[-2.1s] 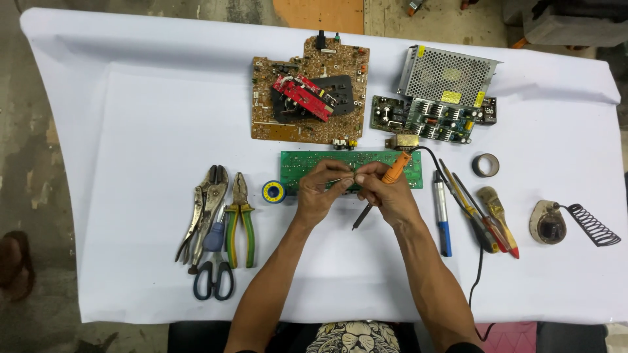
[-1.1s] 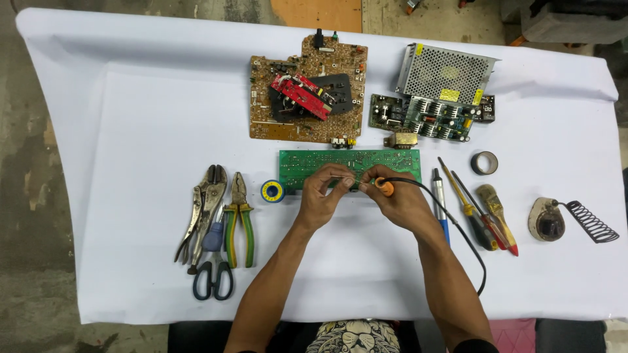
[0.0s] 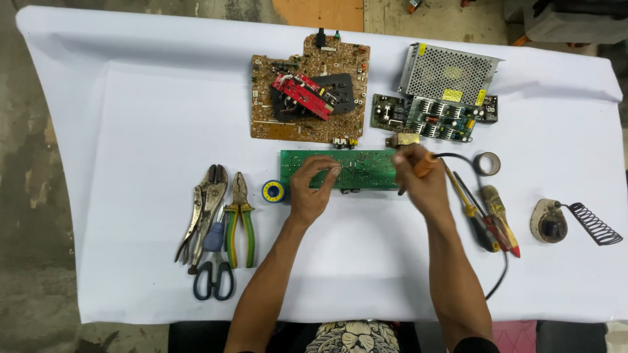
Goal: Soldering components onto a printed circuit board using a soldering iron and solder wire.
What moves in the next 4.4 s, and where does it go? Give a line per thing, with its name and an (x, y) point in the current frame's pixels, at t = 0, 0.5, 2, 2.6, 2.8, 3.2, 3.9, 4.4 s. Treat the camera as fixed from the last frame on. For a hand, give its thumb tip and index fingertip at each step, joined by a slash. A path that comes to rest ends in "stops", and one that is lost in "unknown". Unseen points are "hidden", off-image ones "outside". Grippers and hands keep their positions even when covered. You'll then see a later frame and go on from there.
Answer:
orange-handled soldering iron: (420, 170) (406, 158) (392, 192) (392, 189) stops
right hand: (394, 159)/(391, 159) (395, 163)/(407, 151) (390, 197)/(394, 187) (392, 192)/(396, 185) (391, 191)/(395, 184) (392, 191)/(395, 184) (395, 189)/(399, 184) (389, 187)/(394, 182)

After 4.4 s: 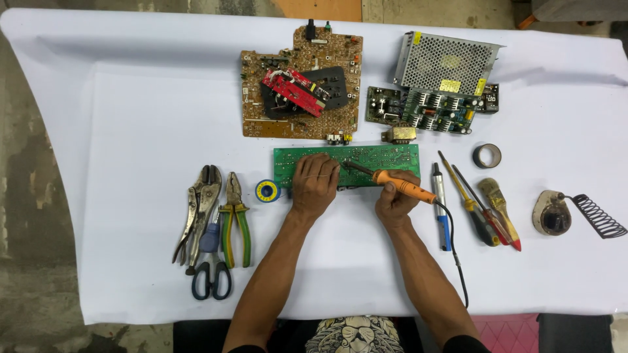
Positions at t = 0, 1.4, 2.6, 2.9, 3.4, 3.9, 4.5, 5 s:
orange-handled soldering iron: (391, 181) (385, 180) (385, 182) (384, 182) (385, 182) (386, 181) (382, 181) (378, 184)
right hand: (390, 182)/(394, 176) (382, 184)/(388, 177) (382, 185)/(388, 177) (382, 183)/(388, 178) (384, 186)/(389, 179) (382, 184)/(388, 178) (380, 183)/(385, 177) (376, 188)/(382, 179)

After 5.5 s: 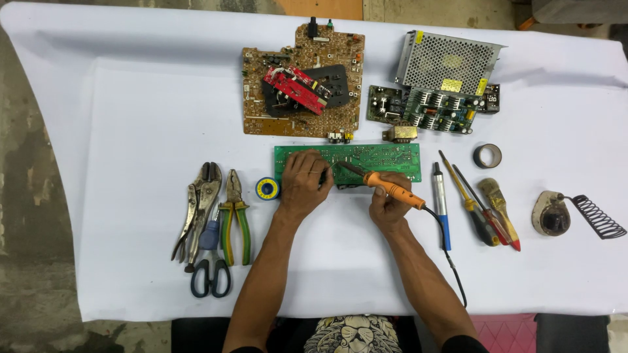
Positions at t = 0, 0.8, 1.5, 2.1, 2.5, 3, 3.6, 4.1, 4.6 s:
thin piece of solder wire: (314, 173) (307, 163) (302, 160) (301, 160) (309, 161) stops

